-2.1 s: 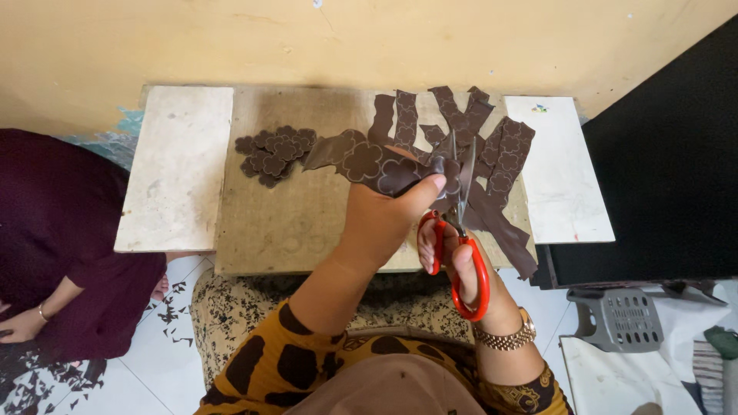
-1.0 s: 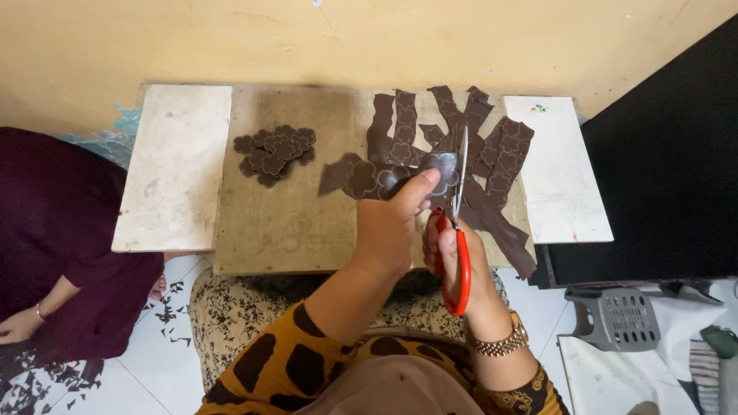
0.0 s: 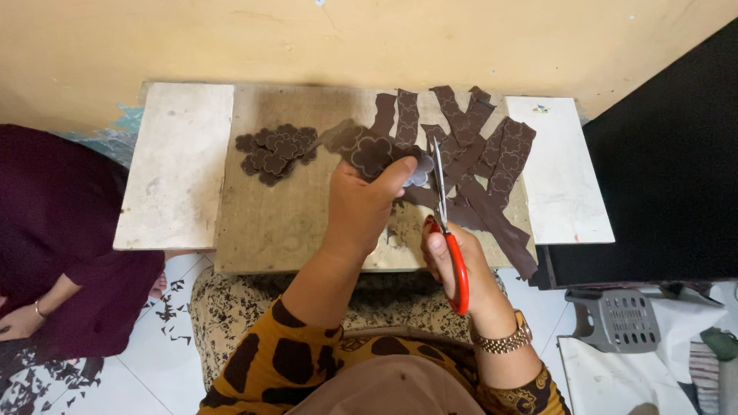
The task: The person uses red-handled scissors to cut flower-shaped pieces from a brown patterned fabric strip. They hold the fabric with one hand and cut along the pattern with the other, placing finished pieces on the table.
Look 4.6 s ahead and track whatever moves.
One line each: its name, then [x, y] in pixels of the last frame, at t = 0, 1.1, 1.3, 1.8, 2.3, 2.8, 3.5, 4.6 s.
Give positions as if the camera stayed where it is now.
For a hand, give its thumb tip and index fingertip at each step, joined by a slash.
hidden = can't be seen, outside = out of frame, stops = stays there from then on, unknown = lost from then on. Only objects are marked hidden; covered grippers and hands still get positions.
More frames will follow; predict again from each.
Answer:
brown flower-patterned fabric strip: [376, 154] [385, 144] [391, 142] [396, 146] [396, 145] [412, 140] [416, 142] [405, 154]
left hand: [408, 161]/[404, 160] [417, 169]/[415, 157] [417, 170]/[419, 154] [426, 176]/[426, 167] [425, 175]/[427, 162] [417, 183]/[420, 142] [418, 185]/[418, 147] [421, 187]/[421, 155]
right hand: [435, 236]/[428, 254] [445, 230]/[429, 244] [437, 244]/[416, 241] [438, 243]/[418, 240] [441, 236]/[423, 248] [439, 252]/[414, 250] [441, 251]/[428, 262] [455, 253]/[430, 263]

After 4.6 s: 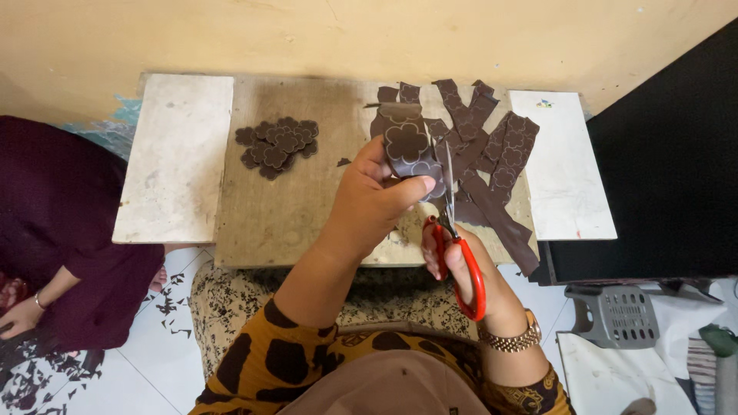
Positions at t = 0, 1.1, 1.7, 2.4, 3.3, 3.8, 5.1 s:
red-handled scissors: [452, 229] [451, 224] [453, 224] [453, 223] [447, 224] [446, 222] [496, 195]
brown flower-patterned fabric strip: [408, 148] [406, 146] [405, 144] [411, 144] [404, 145] [401, 145] [423, 151]
left hand: [425, 182]/[425, 148] [432, 179]/[429, 145] [429, 176]/[428, 147] [435, 180]/[435, 149] [428, 179]/[427, 151] [426, 174]/[423, 145] [431, 200]/[436, 151]
right hand: [458, 248]/[433, 258] [452, 236]/[429, 249] [460, 239]/[427, 250] [452, 236]/[428, 246] [439, 240]/[420, 238] [442, 235]/[421, 245] [441, 205]/[458, 202]

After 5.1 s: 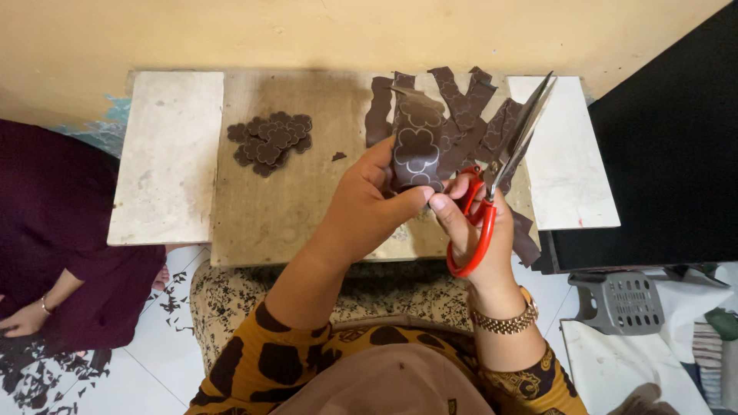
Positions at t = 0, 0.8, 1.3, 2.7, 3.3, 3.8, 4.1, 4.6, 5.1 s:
red-handled scissors: [494, 187] [460, 210] [432, 222] [434, 224] [438, 221] [433, 224] stops
brown flower-patterned fabric strip: [416, 143] [387, 135] [381, 134] [390, 138] [394, 134] [418, 148] [413, 146] [408, 149] [407, 146]
left hand: [426, 194]/[430, 143] [404, 179]/[405, 127] [399, 177]/[388, 118] [405, 175]/[397, 124] [405, 174]/[399, 117] [404, 170]/[405, 146] stops
right hand: [437, 199]/[454, 195] [423, 228]/[428, 218] [424, 242]/[408, 237] [427, 233]/[426, 257] [436, 234]/[426, 251] [438, 239]/[414, 255] [432, 248]/[408, 254] [429, 247]/[407, 254] [428, 238]/[411, 256]

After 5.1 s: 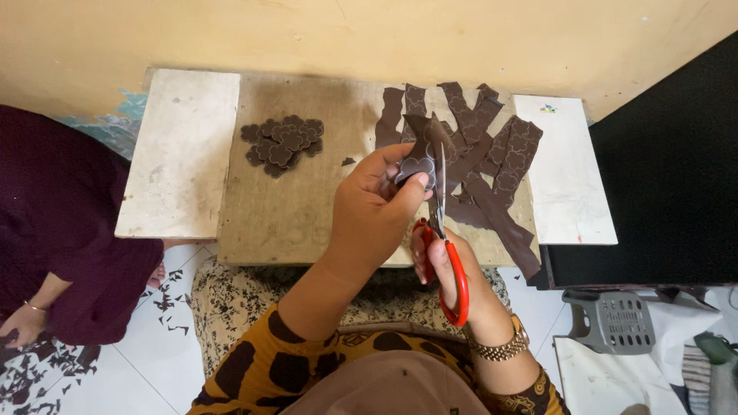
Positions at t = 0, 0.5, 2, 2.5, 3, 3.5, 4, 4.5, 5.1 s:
red-handled scissors: [441, 233] [442, 231] [459, 228] [459, 231] [460, 228] [449, 230] [437, 224] [426, 227] [436, 231]
brown flower-patterned fabric strip: [423, 153] [422, 155] [436, 165] [429, 168] [431, 166] [416, 170] [409, 165] [400, 167] [417, 170]
left hand: [421, 177]/[420, 150] [418, 178]/[418, 147] [442, 180]/[438, 146] [437, 180]/[430, 141] [438, 179]/[429, 146] [424, 180]/[411, 156] [415, 177]/[408, 168] [406, 182]/[401, 168] [415, 185]/[411, 176]
right hand: [440, 243]/[419, 261] [438, 244]/[429, 262] [454, 244]/[437, 246] [458, 247]/[438, 247] [456, 239]/[441, 250] [442, 241]/[435, 250] [427, 240]/[427, 247] [416, 238]/[412, 237] [435, 244]/[417, 248]

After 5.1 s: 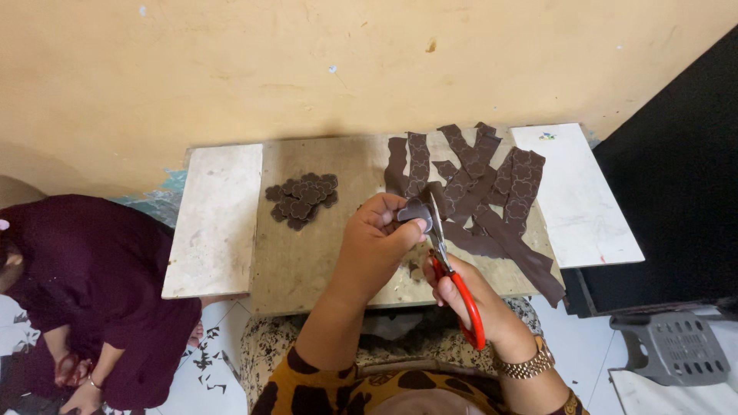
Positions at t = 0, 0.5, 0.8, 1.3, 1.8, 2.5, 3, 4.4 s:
brown flower-patterned fabric strip: [420, 211] [419, 211] [419, 211] [418, 213] [407, 196] [417, 200] [419, 212] [431, 201]
left hand: [420, 225]/[416, 217] [420, 225]/[416, 214] [420, 225]/[416, 215] [419, 227]/[413, 216] [406, 210]/[402, 202] [418, 219]/[413, 207] [420, 220]/[420, 217] [429, 218]/[421, 215]

